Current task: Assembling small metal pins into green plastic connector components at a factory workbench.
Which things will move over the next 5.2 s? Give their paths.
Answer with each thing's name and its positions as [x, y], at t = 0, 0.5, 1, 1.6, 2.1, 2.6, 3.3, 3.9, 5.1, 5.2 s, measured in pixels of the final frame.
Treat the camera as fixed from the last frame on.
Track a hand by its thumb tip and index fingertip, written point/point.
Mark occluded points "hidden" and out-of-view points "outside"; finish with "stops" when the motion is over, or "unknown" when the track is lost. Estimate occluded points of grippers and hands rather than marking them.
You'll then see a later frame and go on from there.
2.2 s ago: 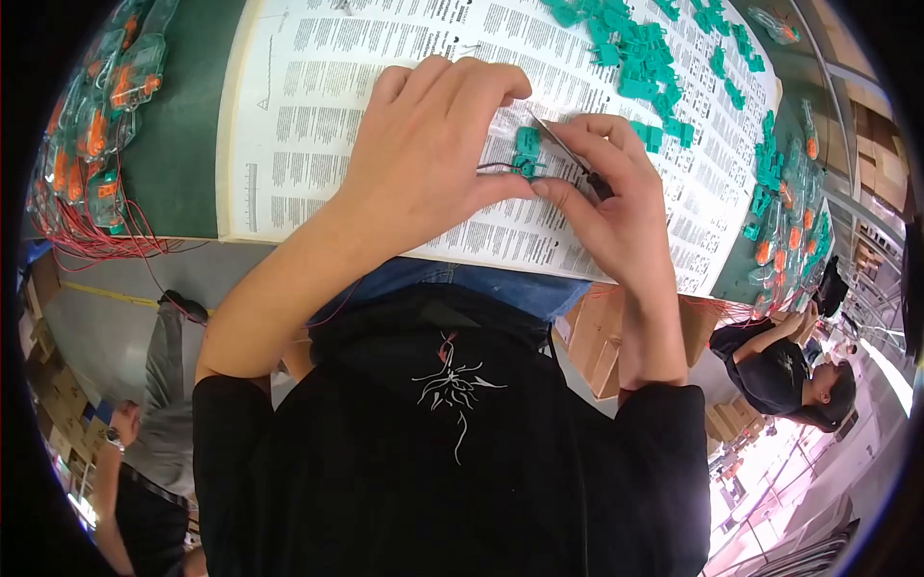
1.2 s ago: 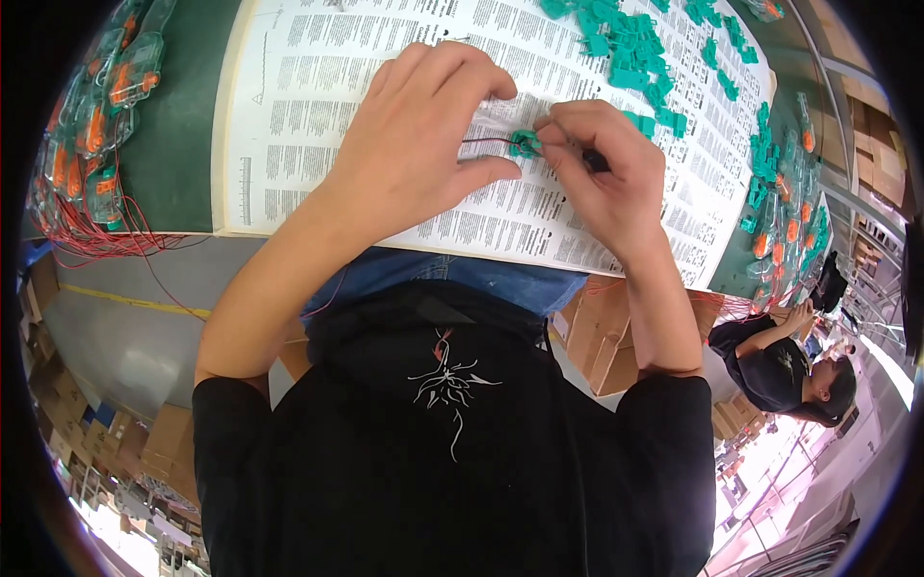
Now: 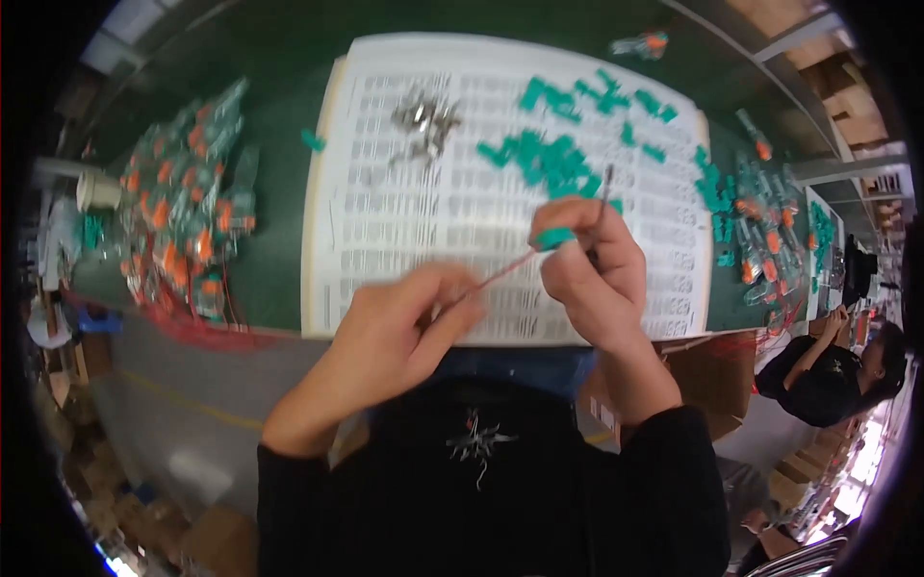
small black-handled screwdriver: [602, 209] hidden hidden hidden [436, 266] [286, 324] hidden hidden [531, 175] [530, 176]
green plastic connector: [553, 238] [827, 145] [784, 103] outside outside outside outside hidden hidden hidden
red and black wire: [495, 276] outside outside [297, 0] [297, 0] [297, 0] [297, 0] [297, 0] hidden hidden
clear plastic device with orange insert: hidden hidden [164, 73] [158, 104] stops
clear plastic device with orange insert: hidden hidden hidden hidden hidden [148, 210] [232, 212] [242, 204] stops
red and black wire: hidden hidden hidden hidden hidden [214, 300] [379, 498] [465, 118] [462, 197] [462, 198]
left hand: [470, 313]/[466, 290] [100, 184]/[99, 183] [150, 39]/[154, 50] [201, 188]/[187, 168] [268, 261]/[238, 241] [77, 156]/[121, 149] [252, 136]/[231, 143] [473, 159]/[508, 187] [455, 207]/[452, 209] [455, 206]/[452, 208]
right hand: [557, 251]/[547, 233] [820, 145]/[819, 138] [788, 111]/[780, 103] [481, 22]/[462, 15] [411, 274]/[398, 272] [291, 396]/[266, 365] [618, 413]/[571, 399] [412, 387]/[415, 382] [477, 190]/[463, 187] [477, 189]/[463, 189]

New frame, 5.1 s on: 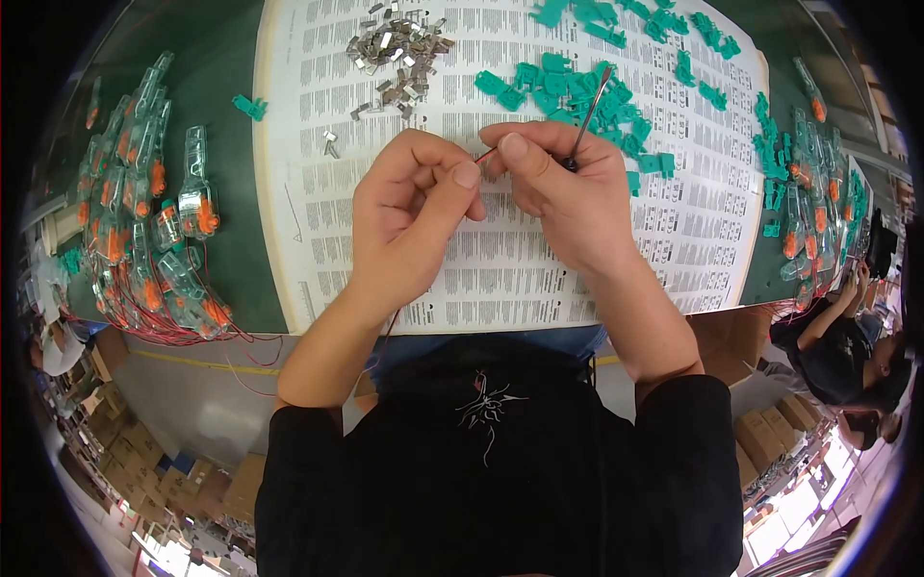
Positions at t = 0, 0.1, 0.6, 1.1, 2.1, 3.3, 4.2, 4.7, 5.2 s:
small black-handled screwdriver: [585, 127] [583, 128] [508, 236] [431, 63] [522, 115] [536, 131] [559, 189] [522, 60] [507, 261]
red and black wire: [482, 156] [482, 157] [453, 162] [331, 182] [419, 171] [437, 197] [422, 217] [375, 272] [406, 268]
green plastic connector: [500, 89] [500, 89] [500, 89] [500, 89] [500, 89] [500, 89] [500, 89] [511, 89] [453, 211]
small metal pin: hidden hidden hidden hidden [471, 152] [464, 169] [461, 187] [450, 218] [441, 244]
left hand: [473, 174]/[468, 174] [473, 174]/[468, 174] [443, 169]/[446, 170] [327, 194]/[337, 194] [427, 169]/[410, 153] [447, 188]/[419, 196] [443, 203]/[410, 214] [399, 259]/[361, 245] [429, 252]/[406, 206]
right hand: [504, 144]/[483, 136] [504, 144]/[483, 139] [478, 184]/[470, 170] [421, 87]/[396, 69] [486, 152]/[465, 131] [470, 182]/[468, 147] [500, 175]/[512, 140] [501, 105]/[492, 70] [475, 265]/[475, 232]

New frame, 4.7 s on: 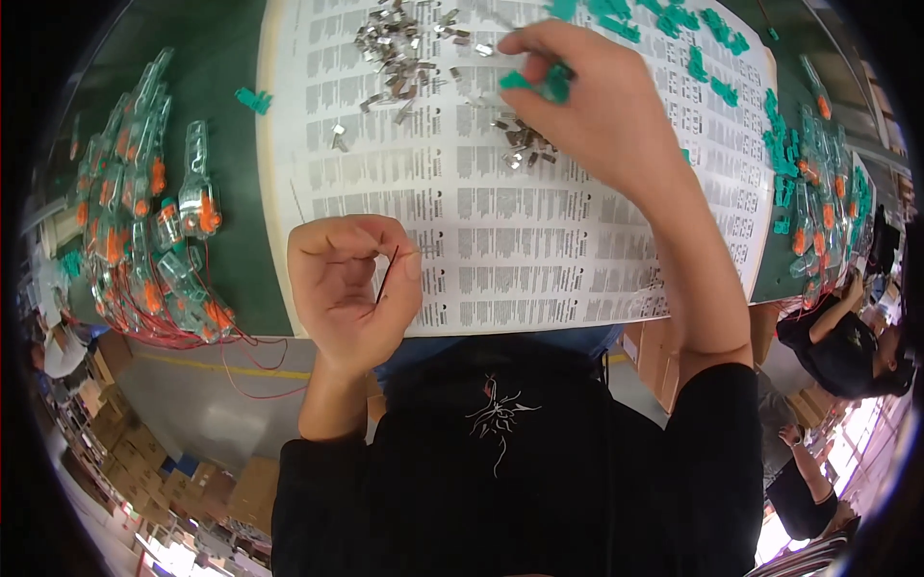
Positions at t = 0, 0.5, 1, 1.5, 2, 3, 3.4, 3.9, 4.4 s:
small black-handled screwdriver: [537, 52] [525, 259] [541, 218] [525, 212] [529, 213] [520, 196] [535, 207] [530, 228] [525, 226]
red and black wire: [387, 271] [420, 268] [470, 256] [469, 243] [469, 244] [467, 251] [471, 246] stops
green plastic connector: [525, 82] [469, 207] [477, 208] [489, 205] stops
small metal pin: [467, 214] [456, 242] [499, 235] [500, 224] stops
left hand: [412, 257]/[372, 243] [443, 250]/[420, 202] [468, 243]/[473, 234] [479, 237]/[475, 227] [477, 235]/[476, 222] [480, 240]/[476, 234] [476, 235]/[467, 240] stops
right hand: [515, 98]/[506, 62] [491, 263]/[493, 228] [519, 228]/[517, 210] [518, 224]/[516, 210] [516, 227]/[517, 212] [521, 223]/[522, 211] [527, 234]/[519, 214] [569, 242]/[543, 226] [570, 240]/[541, 225]

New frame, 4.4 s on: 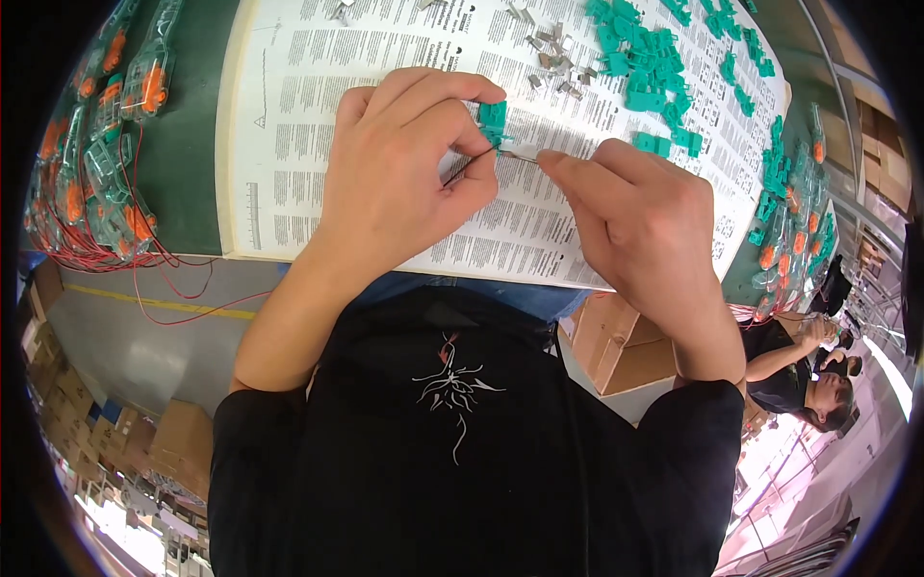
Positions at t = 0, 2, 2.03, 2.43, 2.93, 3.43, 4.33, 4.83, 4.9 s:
small black-handled screwdriver: [531, 160] hidden hidden [546, 157] [511, 159] [477, 162] [522, 9] [571, 65] [569, 67]
red and black wire: [465, 167] [349, 244] [350, 241] [465, 140] [444, 153] [444, 157] [446, 158] [450, 147] [450, 149]
left hand: [468, 159]/[460, 161] [472, 139]/[465, 123] [470, 141]/[463, 127] [494, 142]/[484, 130] [492, 150]/[489, 134] [464, 143]/[463, 135] [469, 141]/[472, 133] [478, 131]/[473, 124] [477, 131]/[472, 124]
right hand: [578, 187]/[552, 163] [551, 154]/[560, 152] [553, 155]/[565, 152] [565, 162]/[553, 149] [573, 164]/[565, 162] [505, 172]/[503, 156] [528, 32]/[528, 16] [531, 87]/[528, 69] [529, 96]/[525, 78]

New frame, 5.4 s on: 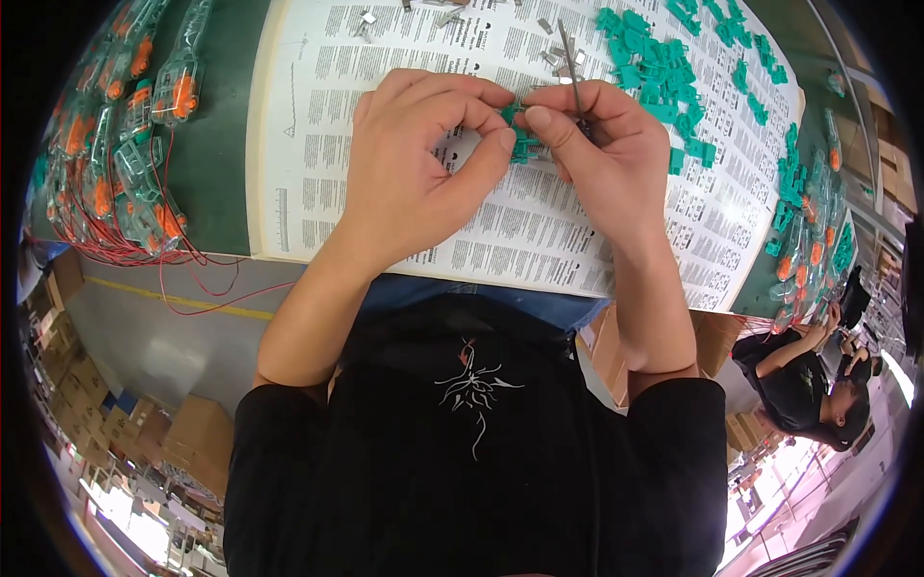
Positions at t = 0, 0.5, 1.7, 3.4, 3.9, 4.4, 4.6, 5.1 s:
small black-handled screwdriver: [575, 87] [573, 90] [572, 93] [568, 104] [571, 103] [561, 107] [556, 108] [539, 126]
red and black wire: [459, 134] [460, 133] hidden [450, 140] [449, 141] [449, 140] [448, 140] [457, 159]
green plastic connector: [520, 136] [519, 137] hidden [513, 143] [514, 142] [513, 143] [512, 146] [494, 116]
small metal pin: [521, 108] [518, 111] [517, 112] [514, 115] [517, 113] [509, 121] [505, 124] [502, 128]
right hand: [528, 113]/[528, 96] [525, 118]/[528, 100] [523, 122]/[527, 109] stops

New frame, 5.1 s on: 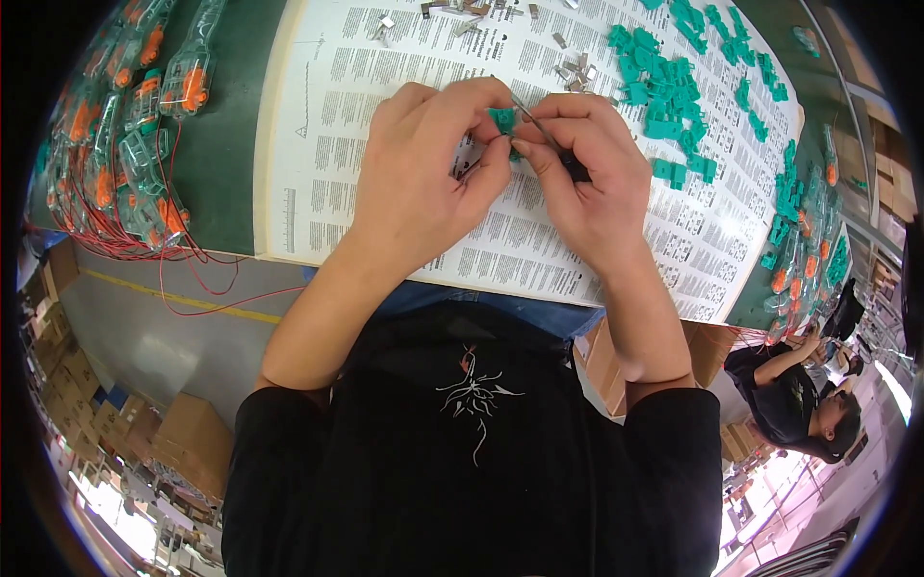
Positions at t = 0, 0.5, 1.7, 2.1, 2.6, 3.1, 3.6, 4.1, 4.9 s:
small black-handled screwdriver: [549, 138] [549, 129] [544, 141] [543, 138] [534, 133] [556, 138] [549, 116] [547, 135] [541, 121]
left hand: [496, 142]/[503, 124] [490, 145]/[500, 129] [490, 158]/[491, 144] [482, 157]/[485, 135] [484, 162]/[483, 138] [482, 166]/[482, 143] [488, 166]/[478, 151] [489, 167]/[480, 152] [486, 152]/[471, 157]

